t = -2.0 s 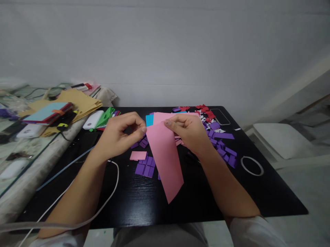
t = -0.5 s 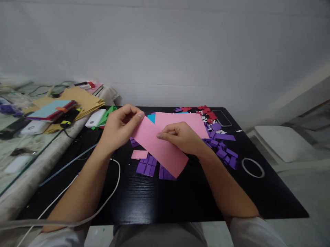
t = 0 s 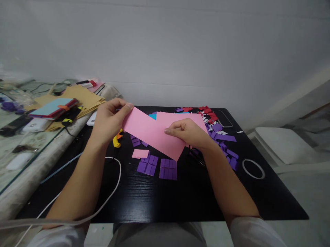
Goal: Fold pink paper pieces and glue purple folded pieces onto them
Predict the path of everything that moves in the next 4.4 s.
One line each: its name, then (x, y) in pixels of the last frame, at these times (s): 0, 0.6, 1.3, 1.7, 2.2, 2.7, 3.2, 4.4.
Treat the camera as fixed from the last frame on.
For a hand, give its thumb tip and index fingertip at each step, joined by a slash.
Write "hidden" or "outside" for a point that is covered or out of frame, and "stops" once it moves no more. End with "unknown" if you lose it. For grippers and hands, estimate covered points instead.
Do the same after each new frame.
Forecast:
long pink paper strip: (153, 133) (147, 124) (153, 126) (159, 124) (158, 123) (158, 123) (158, 125) (150, 132)
left hand: (132, 104)/(129, 111) (122, 98)/(120, 104) (127, 93)/(136, 109) (153, 116)/(149, 121) (152, 117)/(152, 120) (153, 118)/(150, 123) (151, 115)/(148, 120) (139, 105)/(139, 110)
right hand: (162, 131)/(170, 138) (170, 126)/(175, 132) (157, 132)/(159, 132) (161, 123)/(164, 125) (162, 122)/(166, 127) (163, 122)/(166, 127) (161, 124)/(167, 130) (155, 132)/(160, 137)

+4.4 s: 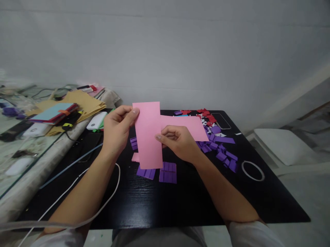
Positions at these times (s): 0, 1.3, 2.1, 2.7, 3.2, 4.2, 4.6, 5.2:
long pink paper strip: (149, 136) hidden (161, 191) (157, 191) (158, 190) (149, 195) (149, 201) (146, 200)
purple folded paper panel: (146, 172) (156, 156) stops
purple folded paper panel: (168, 173) (175, 160) (175, 163) stops
left hand: (138, 110)/(138, 114) outside (165, 181)/(167, 179) (147, 200)/(161, 185) (154, 200)/(160, 185) (139, 201)/(149, 188) (139, 208)/(152, 193) (133, 208)/(144, 193)
right hand: (153, 135)/(159, 141) (157, 180)/(153, 167) (181, 182)/(177, 177) (172, 198)/(159, 184) (175, 195)/(168, 182) (158, 205)/(149, 192) (156, 211)/(147, 195) (156, 215)/(146, 196)

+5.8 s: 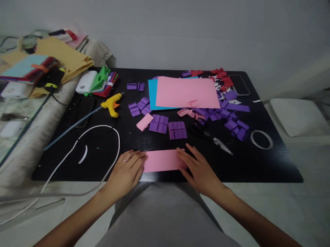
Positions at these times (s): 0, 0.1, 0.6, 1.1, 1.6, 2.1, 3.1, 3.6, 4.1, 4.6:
long pink paper strip: (157, 161) (158, 160) (164, 160) (159, 160) (158, 161) (155, 162) (158, 161) (162, 160) (161, 161) (158, 160)
left hand: (142, 164)/(148, 158) (144, 162)/(148, 157) (158, 166)/(167, 156) (138, 167)/(144, 155) (134, 166)/(142, 155) (141, 167)/(150, 159) (145, 164)/(152, 159) (151, 157)/(152, 155) (147, 149)/(141, 155) (135, 152)/(135, 151)
right hand: (180, 167)/(174, 153) (182, 167)/(175, 153) (183, 165)/(180, 154) (184, 165)/(181, 154) (180, 163)/(172, 155) (159, 158)/(154, 153) (168, 148)/(171, 154) (186, 147)/(190, 154) (186, 148)/(190, 154) (169, 169)/(169, 158)

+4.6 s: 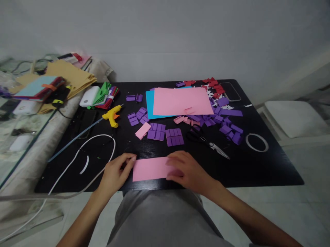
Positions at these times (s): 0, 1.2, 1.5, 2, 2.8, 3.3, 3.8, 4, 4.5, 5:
long pink paper strip: (157, 168) (155, 163) (163, 164) (158, 175) (161, 172) (159, 174) (160, 170) (160, 170) (159, 171) (157, 158)
narrow pink paper scrap: hidden (192, 120) (192, 120) (192, 120) (192, 120) (190, 120) (188, 121) (190, 119) (194, 112) (189, 111)
left hand: (135, 160)/(135, 160) (194, 207)/(190, 206) outside outside/(195, 246) (146, 174)/(149, 163) (146, 165)/(145, 167) (147, 159)/(148, 160) (147, 158)/(147, 159) (146, 158)/(147, 159) (144, 149)/(140, 144)
right hand: (168, 176)/(167, 166) (140, 186)/(140, 177) (112, 203)/(114, 176) (131, 168)/(133, 169) (205, 108)/(206, 104) (212, 95)/(187, 117) (183, 121)/(184, 122) (184, 121)/(186, 121) (192, 117)/(193, 111) (186, 121)/(187, 115)

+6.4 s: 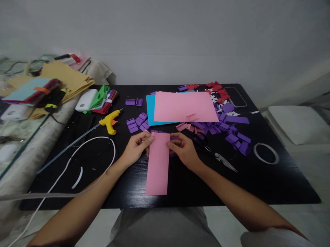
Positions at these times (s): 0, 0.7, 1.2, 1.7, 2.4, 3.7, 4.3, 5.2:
long pink paper strip: (158, 163) (147, 172) (146, 171) (146, 173) (144, 173) (142, 173) stops
left hand: (156, 137)/(152, 143) (164, 151)/(156, 145) (162, 149)/(162, 146) (162, 150)/(162, 151) (161, 150)/(159, 150) (161, 153)/(158, 153) stops
right hand: (165, 143)/(168, 138) (164, 146)/(167, 147) (164, 146)/(165, 145) (162, 150)/(163, 146) (162, 152)/(161, 147) (161, 154)/(162, 150) stops

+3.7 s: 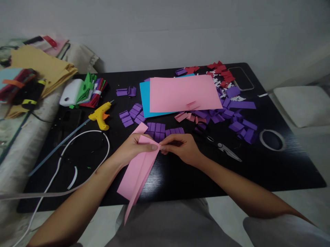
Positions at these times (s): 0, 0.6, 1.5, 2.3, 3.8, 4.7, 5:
long pink paper strip: (139, 170) (138, 171) (138, 172) (140, 174) (160, 138) (173, 168) (174, 171)
left hand: (159, 147)/(156, 148) (158, 147)/(155, 147) (158, 149)/(157, 148) (157, 143)/(152, 146) (133, 150)/(130, 152) (158, 144)/(158, 137) (158, 147)/(159, 140)
right hand: (159, 149)/(160, 145) (159, 149)/(159, 144) (158, 150)/(159, 147) (158, 147)/(162, 149) (196, 138)/(197, 140) (161, 144)/(163, 135) (160, 144)/(163, 139)

